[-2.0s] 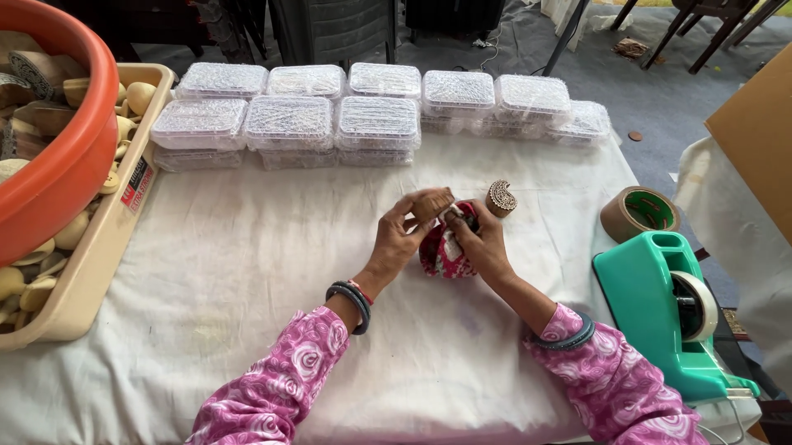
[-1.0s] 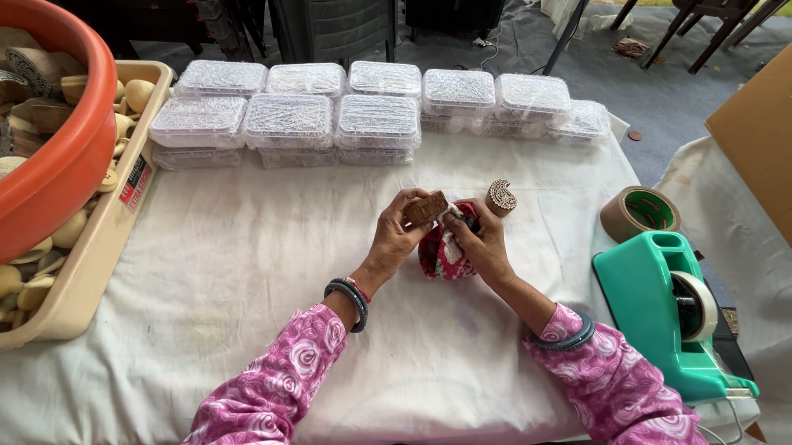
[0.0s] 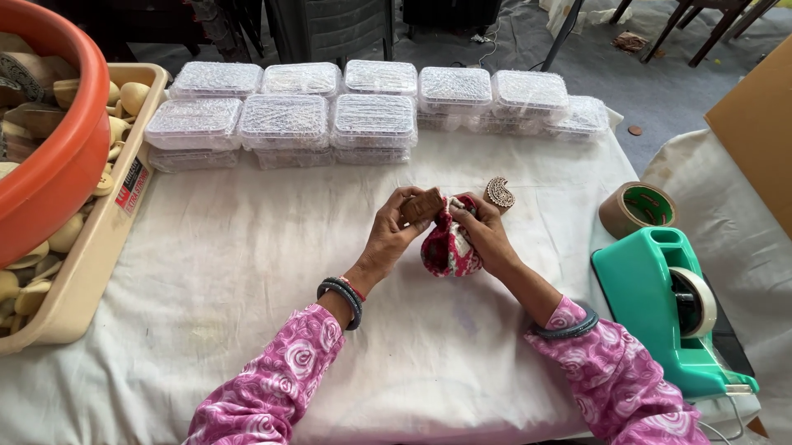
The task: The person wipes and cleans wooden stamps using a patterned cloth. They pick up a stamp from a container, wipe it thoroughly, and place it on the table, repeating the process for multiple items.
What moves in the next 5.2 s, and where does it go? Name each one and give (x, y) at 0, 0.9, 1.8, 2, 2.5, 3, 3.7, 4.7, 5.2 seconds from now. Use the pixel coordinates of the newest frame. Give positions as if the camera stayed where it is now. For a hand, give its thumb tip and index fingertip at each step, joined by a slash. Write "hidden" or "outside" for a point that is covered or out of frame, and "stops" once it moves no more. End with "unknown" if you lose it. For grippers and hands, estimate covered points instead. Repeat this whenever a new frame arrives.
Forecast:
red floral patterned cloth: (449, 247) (444, 248) (444, 245) (443, 243) (432, 261) (431, 258) (445, 243) (449, 243) (451, 245)
left hand: (430, 220)/(429, 195) (405, 195)/(423, 187) (403, 195)/(415, 186) (407, 195)/(412, 187) (388, 189)/(403, 186) (391, 191)/(405, 188) (414, 205)/(404, 193) (423, 206)/(413, 198) (431, 213)/(417, 205)
right hand: (453, 208)/(446, 208) (444, 213)/(445, 211) (448, 218)/(449, 199) (448, 215)/(450, 201) (425, 246)/(424, 225) (431, 239)/(430, 217) (449, 206)/(451, 206) (450, 209)/(456, 207) (449, 210)/(456, 199)

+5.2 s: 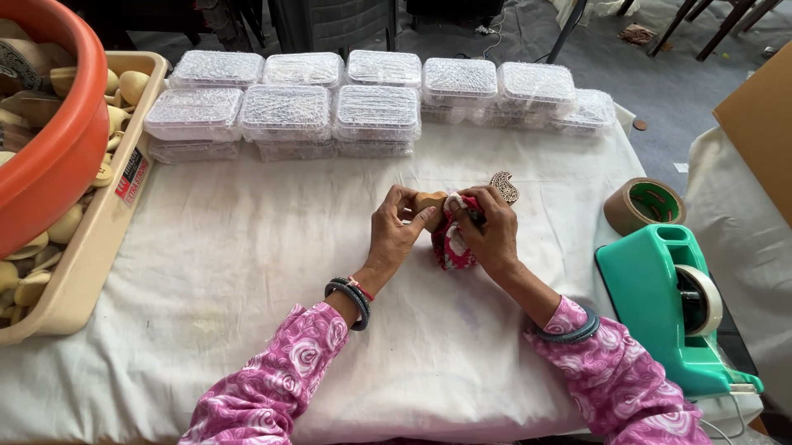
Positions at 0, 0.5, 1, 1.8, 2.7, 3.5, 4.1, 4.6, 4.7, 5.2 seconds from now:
leaf-shaped carved wooden stamp: (429, 208) (417, 194) (428, 198) (420, 226) (421, 211) (417, 209) (417, 215) (418, 222) (423, 226) (428, 234)
red floral patterned cloth: (454, 241) (447, 250) (448, 251) (440, 258) (450, 246) (445, 253) (448, 252) (450, 256) (451, 250) (449, 256)
left hand: (434, 208)/(419, 200) (407, 191)/(401, 187) (411, 196)/(419, 187) (401, 195)/(430, 220) (393, 187)/(411, 201) (389, 188)/(409, 199) (391, 189)/(410, 201) (404, 191)/(416, 206) (412, 194)/(421, 210) (429, 206)/(433, 207)
right hand: (452, 205)/(459, 195) (436, 226)/(441, 215) (442, 219)/(444, 212) (438, 235)/(434, 217) (449, 208)/(454, 205) (440, 221)/(442, 213) (446, 223)/(441, 207) (441, 226)/(436, 218) (444, 219)/(440, 211) (449, 231)/(441, 210)

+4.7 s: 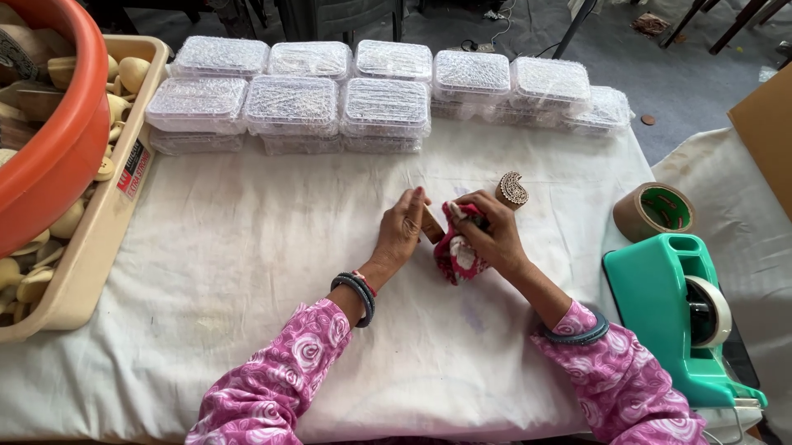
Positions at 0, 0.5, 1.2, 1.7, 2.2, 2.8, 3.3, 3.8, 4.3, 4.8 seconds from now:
leaf-shaped carved wooden stamp: (431, 224) (435, 232) (420, 201) (434, 209) (436, 214) (432, 219) (432, 220) (445, 209) (445, 219) (426, 200)
red floral patterned cloth: (459, 250) (457, 256) (485, 288) (470, 279) (470, 279) (470, 279) (470, 279) (470, 279) (470, 279) (466, 285)
left hand: (420, 190)/(428, 207) (438, 205)/(441, 203) (397, 178)/(411, 178) (419, 186)/(436, 188) (426, 191)/(443, 194) (428, 198)/(443, 200) (428, 199)/(442, 201) (438, 207)/(441, 183) (451, 248)/(459, 185) (434, 222)/(426, 163)
right hand: (452, 217)/(448, 209) (457, 230)/(449, 208) (455, 271)/(449, 243) (457, 229)/(454, 208) (458, 223)/(450, 217) (457, 228)/(449, 218) (451, 234)/(447, 222) (456, 222)/(460, 202) (466, 219)/(457, 206) (454, 281)/(435, 251)

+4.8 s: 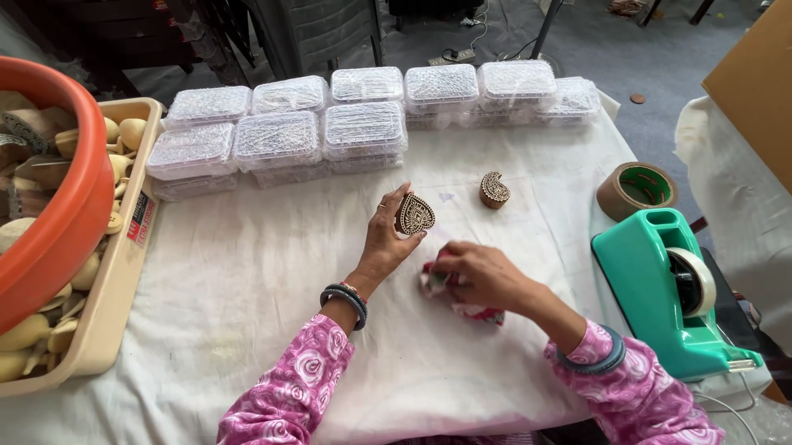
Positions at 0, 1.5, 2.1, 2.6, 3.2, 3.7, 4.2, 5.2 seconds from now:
leaf-shaped carved wooden stamp: (415, 215) (428, 220) (434, 226) (427, 218) (422, 214) (429, 218) (420, 214) (417, 218)
red floral patterned cloth: (462, 293) (499, 276) (469, 241) (464, 240) (459, 236) (462, 235) (452, 245) (436, 258)
left hand: (426, 235)/(409, 180) (439, 238)/(424, 188) (437, 247)/(441, 192) (442, 231)/(424, 203) (411, 209)/(421, 198) (415, 204)/(428, 201) (413, 209)/(408, 205) (400, 206)/(415, 202)
right hand: (452, 290)/(429, 263) (485, 263)/(464, 240) (457, 242)/(456, 215) (455, 235)/(457, 206) (451, 246)/(450, 212) (455, 242)/(456, 207) (451, 252)/(443, 221) (448, 282)/(428, 252)

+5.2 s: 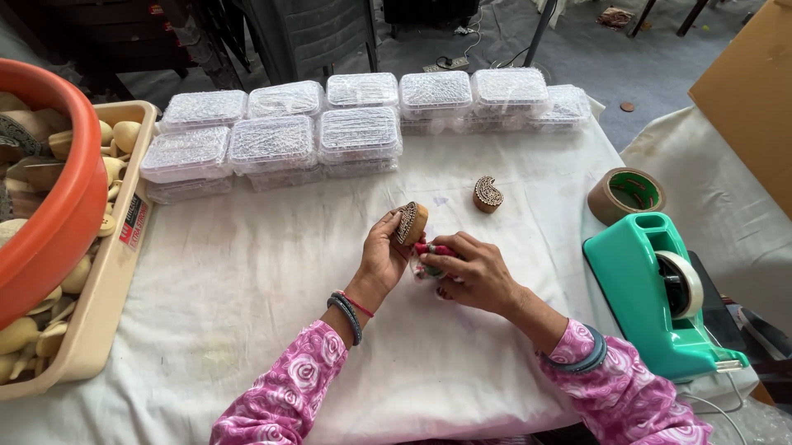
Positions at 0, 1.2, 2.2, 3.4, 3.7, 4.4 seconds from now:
leaf-shaped carved wooden stamp: (412, 224) (416, 221) (438, 240) (445, 233) (443, 236) (438, 236)
red floral patterned cloth: (432, 263) (431, 262) (449, 296) stops
left hand: (396, 212)/(410, 208) (409, 216)/(414, 208) (430, 223)/(449, 232) (425, 224)/(433, 224) (430, 227)/(433, 232) (441, 234)/(434, 225)
right hand: (443, 288)/(424, 257) (439, 277)/(425, 251) (446, 237)/(446, 225) (455, 230)/(452, 222) (451, 235)/(448, 226) (446, 244)/(444, 225)

